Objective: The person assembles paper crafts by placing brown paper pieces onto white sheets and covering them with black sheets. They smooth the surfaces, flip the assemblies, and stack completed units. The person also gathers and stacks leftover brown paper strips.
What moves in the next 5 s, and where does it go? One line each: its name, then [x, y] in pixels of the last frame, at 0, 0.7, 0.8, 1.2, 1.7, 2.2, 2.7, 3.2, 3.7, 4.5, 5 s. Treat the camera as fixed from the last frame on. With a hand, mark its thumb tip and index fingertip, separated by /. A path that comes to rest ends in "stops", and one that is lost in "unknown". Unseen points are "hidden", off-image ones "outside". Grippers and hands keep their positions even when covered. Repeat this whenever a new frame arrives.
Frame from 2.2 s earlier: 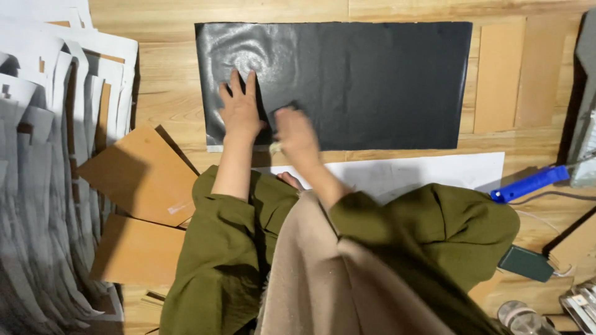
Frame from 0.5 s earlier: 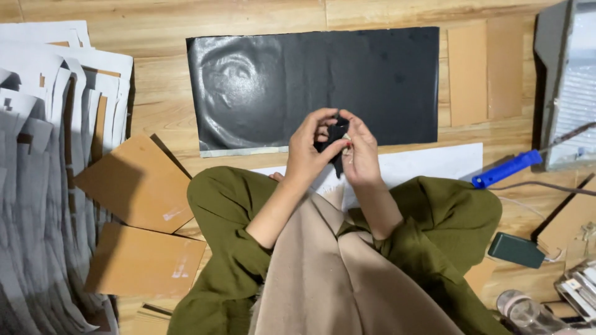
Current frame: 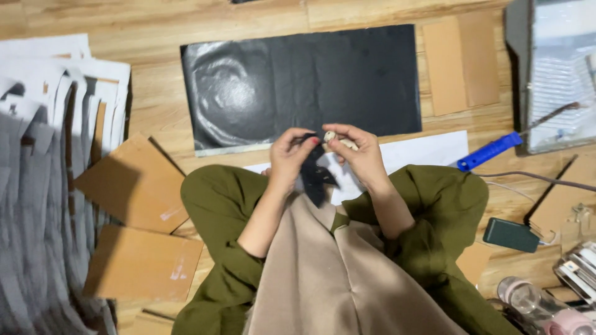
small black cloth: [315, 172] [284, 153] [285, 149] [295, 138] hidden hidden hidden hidden hidden hidden [139, 108]
left hand: [317, 136]/[311, 130] [280, 130]/[279, 133] [280, 130]/[281, 133] [285, 126]/[285, 126] [272, 119]/[263, 100] [238, 177]/[233, 124] [240, 177]/[235, 124] [243, 176]/[235, 119] [241, 181]/[234, 128] [278, 193]/[281, 168] [276, 187]/[283, 167]
right hand: [326, 141]/[327, 127] outside outside [451, 18]/[446, 14] [326, 99]/[321, 87] [303, 124]/[302, 103] [232, 122]/[229, 95] [302, 118]/[313, 87] [386, 129]/[400, 109] [328, 108]/[345, 90] [199, 144]/[180, 118]

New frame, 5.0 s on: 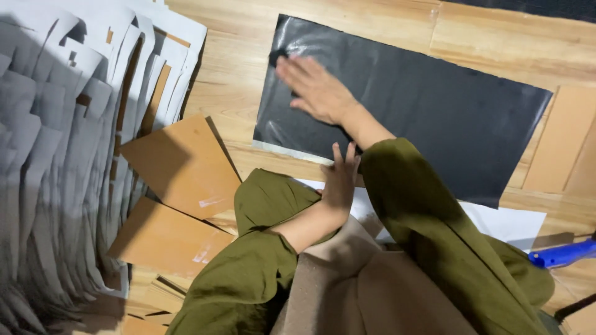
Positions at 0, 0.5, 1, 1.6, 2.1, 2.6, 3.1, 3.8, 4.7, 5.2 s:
black sheet with white back and glued brown panels: [391, 107] [391, 107] [391, 107] [391, 107] [391, 107] [378, 132] [401, 123] [398, 110] [176, 118] hidden
small black cloth: [277, 58] [276, 57] [274, 56] [512, 141] [362, 219] stops
left hand: [344, 175]/[359, 156] [318, 187]/[341, 169] [314, 181]/[351, 156] [320, 188]/[352, 158] [298, 119]/[283, 97] [287, 95]/[290, 56] [284, 57]/[284, 49] [279, 137]/[252, 117] outside unknown
right hand: [285, 105]/[275, 67] [293, 173]/[266, 153] [277, 108]/[269, 70] [476, 148]/[514, 137] [392, 198]/[385, 183] [513, 126]/[523, 92] [586, 127]/outside [509, 185]/[523, 179] outside [120, 139]/[101, 69]

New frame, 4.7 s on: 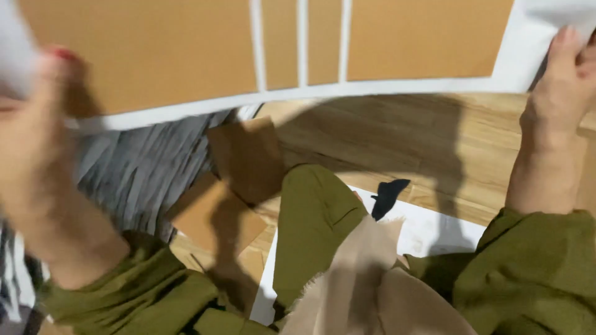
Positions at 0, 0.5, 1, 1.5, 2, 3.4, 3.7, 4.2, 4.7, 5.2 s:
black sheet with plain white back: hidden hidden [507, 33] [490, 34] [499, 16] [410, 136] stops
large brown paper panel: [248, 158] [248, 158] [248, 158] [248, 158] [248, 158] [238, 150] [225, 153] [203, 96] [360, 82] [353, 128]
right hand: [569, 32]/[572, 11] [286, 34]/[280, 11] [463, 134]/[484, 123] [445, 163]/[469, 146] [440, 169]/[470, 150] [396, 168]/[409, 154] [347, 191]/[353, 179] [341, 161]/[337, 154] [356, 138]/[358, 136] [382, 155]/[383, 156]

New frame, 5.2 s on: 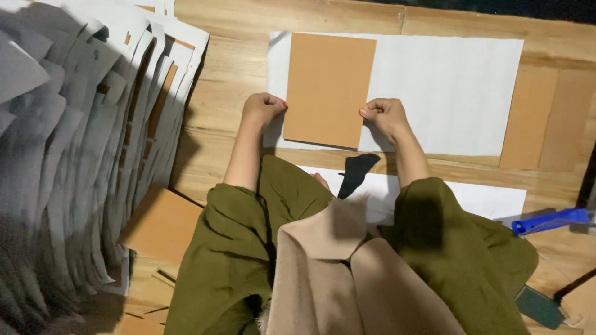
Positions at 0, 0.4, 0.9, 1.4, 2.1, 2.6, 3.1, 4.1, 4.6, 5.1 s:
large brown paper panel: [329, 90] [318, 90] [319, 84] [319, 85] [322, 84] [321, 84] [315, 93] [325, 92] stops
narrow brown paper strip: [559, 119] [559, 119] [559, 119] [559, 119] [559, 119] [584, 101] [590, 109] [393, 87] stops
left hand: [285, 107]/[283, 105] [279, 106]/[278, 105] [281, 102]/[278, 102] [280, 100]/[278, 103] [279, 100]/[271, 97] [276, 100]/[267, 96] [272, 108]/[263, 105] [347, 151]/[357, 106] stops
right hand: [363, 111]/[364, 112] [354, 109]/[356, 109] [355, 106]/[359, 106] [354, 107]/[359, 106] [545, 131]/[559, 135] [536, 144]/[564, 151] [573, 150]/[586, 158] [393, 121]/[393, 120] stops

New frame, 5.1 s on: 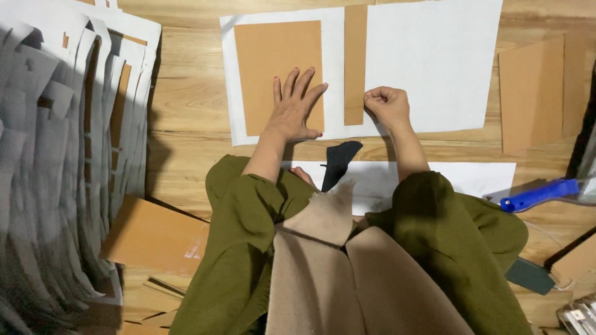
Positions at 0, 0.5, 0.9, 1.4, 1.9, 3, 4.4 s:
narrow brown paper strip: [355, 65] [336, 76] [335, 77] [336, 77] [336, 77] [328, 75] [323, 73]
narrow brown paper strip: [575, 86] [575, 86] [575, 86] [575, 86] [575, 86] [575, 86] outside
left hand: [320, 135]/[326, 87] [328, 127]/[323, 76] [326, 127]/[326, 74] [326, 128]/[327, 75] [326, 126]/[327, 74] [321, 124]/[320, 72] [326, 122]/[321, 68]
right hand: [365, 100]/[366, 98] [350, 106]/[347, 109] [348, 109]/[345, 108] [349, 108]/[346, 107] [348, 108]/[346, 107] [344, 106]/[341, 105] [594, 91]/[587, 108]

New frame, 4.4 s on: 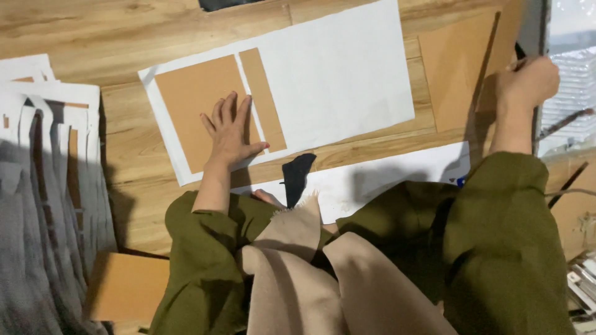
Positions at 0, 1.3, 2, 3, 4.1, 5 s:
large brown paper panel: [128, 288] [128, 288] [128, 288] [128, 288] [147, 261] [42, 299]
narrow brown paper strip: [503, 51] [270, 97] stops
left hand: [268, 146]/[250, 99] [278, 141]/[268, 95] [276, 142]/[268, 96] [279, 146]/[267, 92] [126, 300]/[127, 297] outside
right hand: [515, 65]/[511, 82] [293, 111]/[291, 110] [291, 113]/[289, 112] [288, 117]/[287, 105] [320, 116]/[321, 111] [294, 134]/[291, 131]

